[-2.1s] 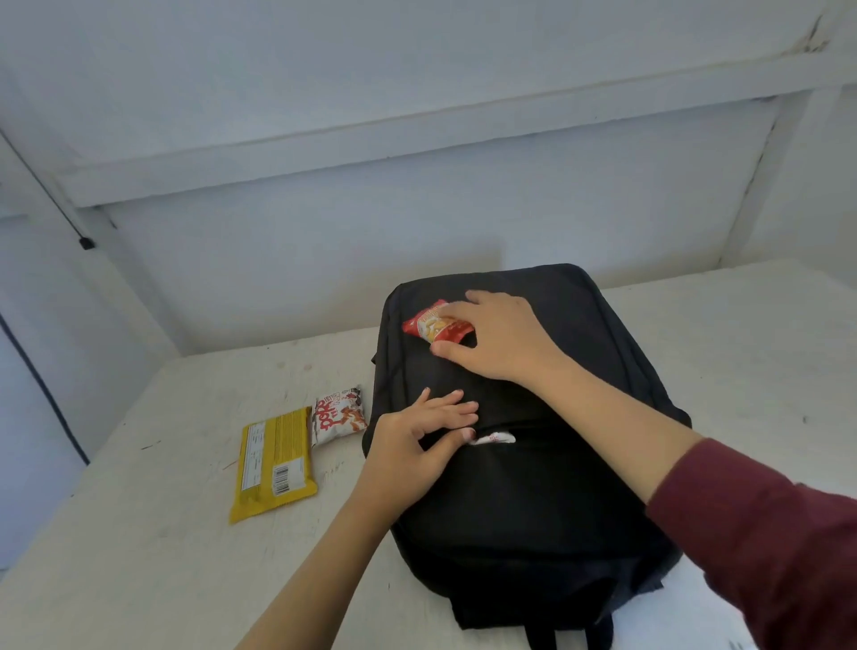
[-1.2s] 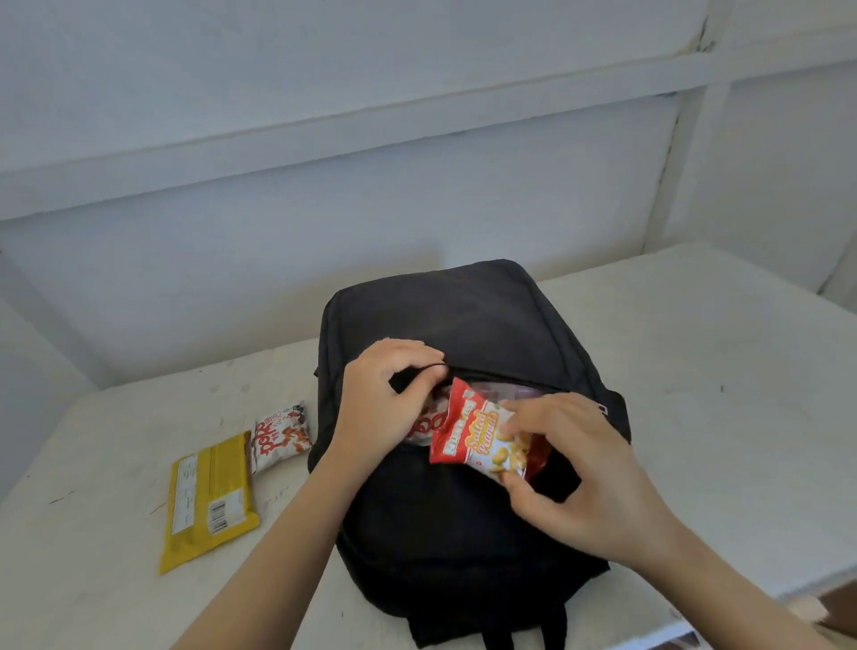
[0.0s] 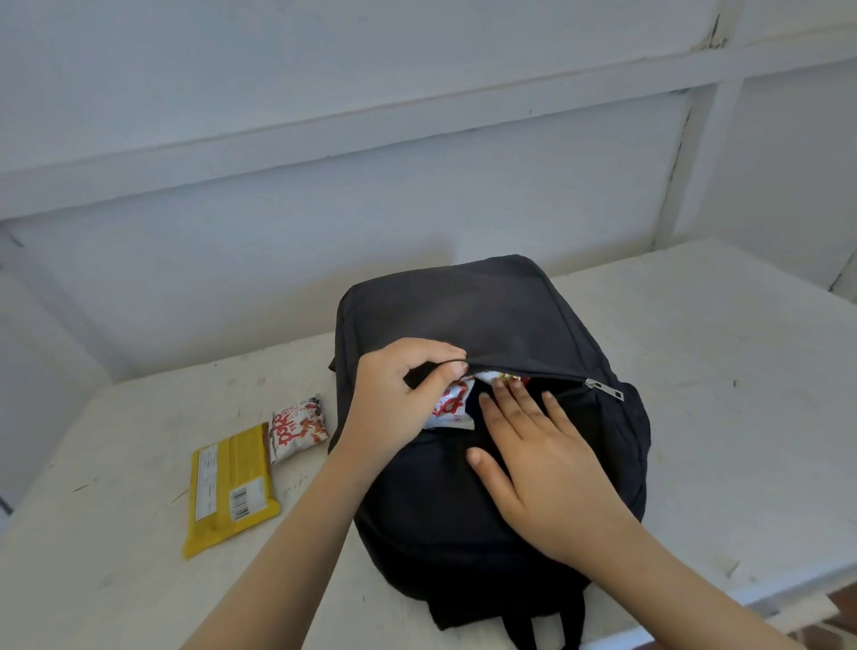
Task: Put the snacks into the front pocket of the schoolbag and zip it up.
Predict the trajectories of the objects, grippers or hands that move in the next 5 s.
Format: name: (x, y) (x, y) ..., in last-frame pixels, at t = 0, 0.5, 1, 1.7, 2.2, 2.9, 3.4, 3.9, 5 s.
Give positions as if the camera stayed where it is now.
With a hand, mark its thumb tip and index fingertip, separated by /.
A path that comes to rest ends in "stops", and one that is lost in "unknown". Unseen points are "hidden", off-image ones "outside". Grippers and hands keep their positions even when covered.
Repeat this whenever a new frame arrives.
white and red snack packet: (297, 428) (297, 428) (279, 434) (316, 318) (533, 314) (549, 353) (516, 414) (507, 407) (500, 379)
yellow snack packet: (230, 488) (230, 488) (230, 471) (247, 366) (440, 306) stops
left hand: (453, 360)/(464, 350) (311, 438)/(322, 420) (265, 470)/(212, 467) (278, 388)/(238, 354) (449, 341)/(436, 296) (483, 374)/(488, 368) (487, 341)/(492, 338) (478, 351)/(492, 342) (477, 352)/(490, 349)
right hand: (477, 434)/(488, 415) (372, 442)/(362, 434) (288, 441)/(269, 406) (317, 322)/(314, 302) (526, 330)/(536, 316) (558, 376)/(551, 344) (520, 432)/(522, 422) (481, 495)/(492, 428) (457, 456)/(458, 391)

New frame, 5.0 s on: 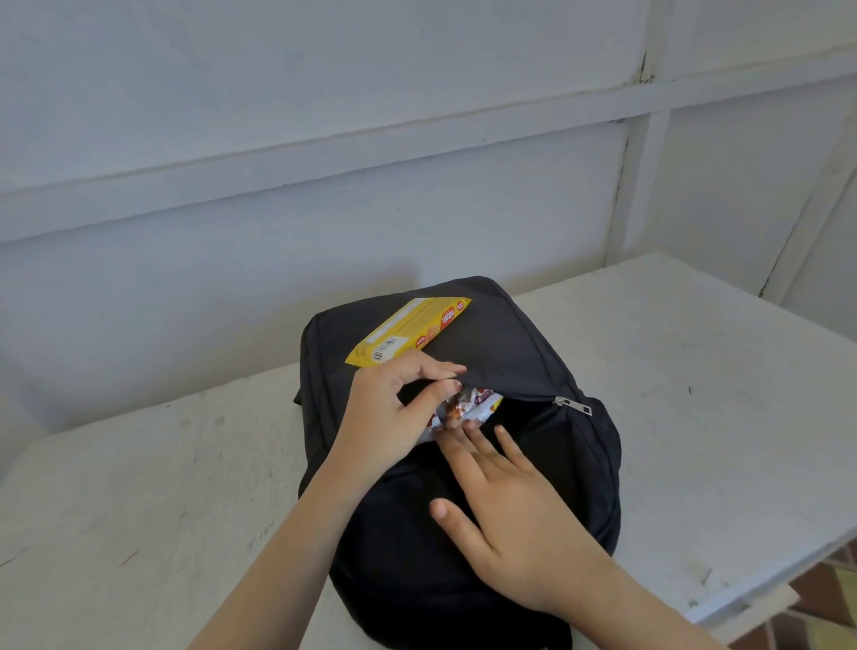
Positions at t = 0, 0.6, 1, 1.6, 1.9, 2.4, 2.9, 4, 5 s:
white and red snack packet: (471, 409) (505, 423) stops
yellow snack packet: (408, 331) (408, 331) (391, 343) (422, 486) (441, 452) (427, 443) (428, 419) (450, 451) (450, 451)
black backpack: (450, 454) (451, 454) (458, 451) (463, 446) (461, 447) (458, 454) (457, 456) (462, 446) (479, 443)
left hand: (446, 380)/(459, 376) (430, 453)/(435, 416) (375, 453)/(380, 435) (353, 396)/(363, 395) (355, 379)/(363, 379) (355, 403)/(366, 392) (364, 414)/(373, 401) (443, 442)/(440, 426) (569, 411)/(543, 429)
right hand: (433, 492)/(429, 421) (429, 352)/(417, 297) (409, 345)/(397, 320) (488, 469)/(472, 426) (477, 464)/(464, 440) (449, 491)/(415, 454) (390, 506)/(366, 434) (578, 414)/(567, 388) (587, 409)/(561, 415)

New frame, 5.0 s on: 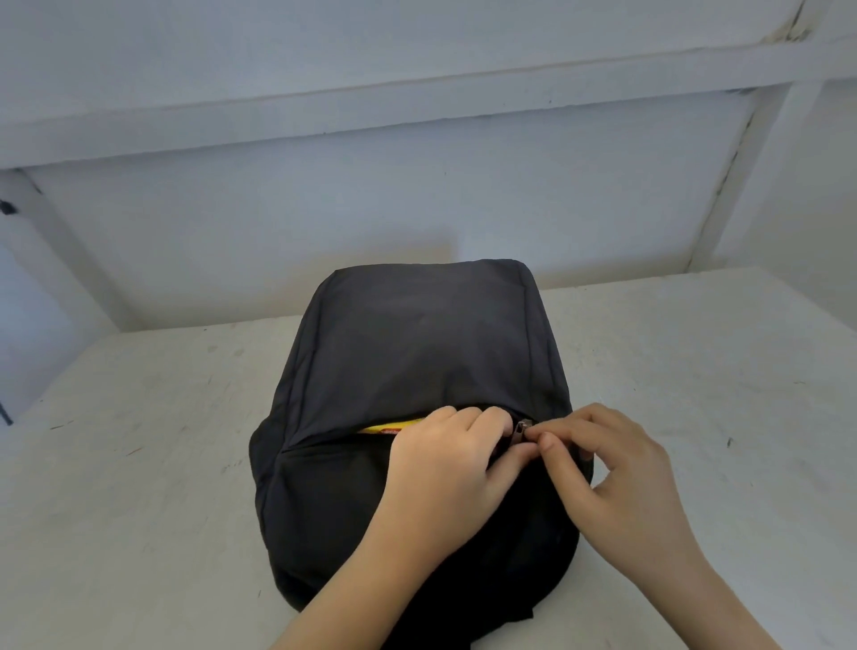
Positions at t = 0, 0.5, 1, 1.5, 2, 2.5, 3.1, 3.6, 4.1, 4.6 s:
black backpack: (419, 440) (425, 440) (427, 449) (431, 450) (426, 456) (415, 459) (411, 458) (411, 455) (407, 457) (418, 446)
left hand: (530, 432)/(498, 443) (523, 441)/(512, 476) (476, 456)/(459, 501) (424, 478)/(415, 525) (427, 484)/(416, 526) (416, 501)/(407, 539) (406, 499)/(398, 538) (322, 496)/(313, 543) (262, 468)/(252, 419) (356, 500)/(361, 426)
right hand: (545, 436)/(521, 434) (535, 448)/(518, 400) (530, 431)/(524, 424) (527, 438)/(523, 426) (438, 454)/(417, 419) (423, 454)/(406, 428) (386, 456)/(402, 427) (445, 457)/(420, 425) (475, 446)/(472, 387) (582, 445)/(578, 465)

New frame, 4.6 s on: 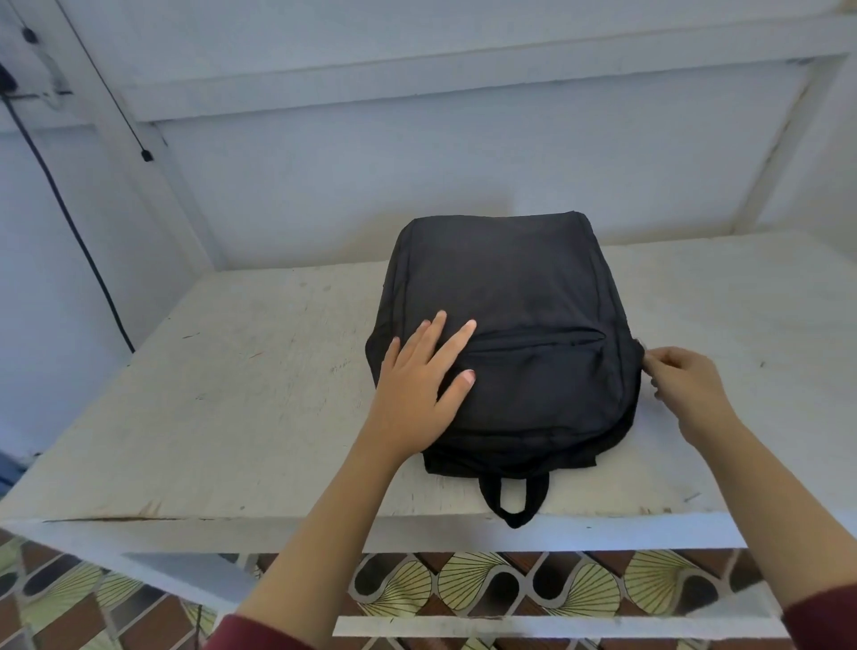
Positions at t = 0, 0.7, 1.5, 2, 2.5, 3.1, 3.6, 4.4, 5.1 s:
black backpack: (503, 344) (500, 347) (500, 341) (499, 341) (499, 343) (497, 339) (503, 326) (534, 136) (500, 149)
left hand: (469, 366)/(470, 316) (490, 407)/(511, 375) (527, 456)/(518, 476) (353, 408)/(343, 424) (350, 338)/(348, 351) (454, 460)/(465, 392) (455, 401)/(487, 375) (470, 14)/outside (472, 120)/(449, 59)
right hand: (638, 351)/(633, 366) (581, 493)/(592, 517) (570, 460)/(544, 424) (571, 458)/(549, 435) (572, 466)/(549, 439) (569, 455)/(566, 396) (597, 393)/(545, 362) (622, 19)/outside (544, 105)/(569, 60)

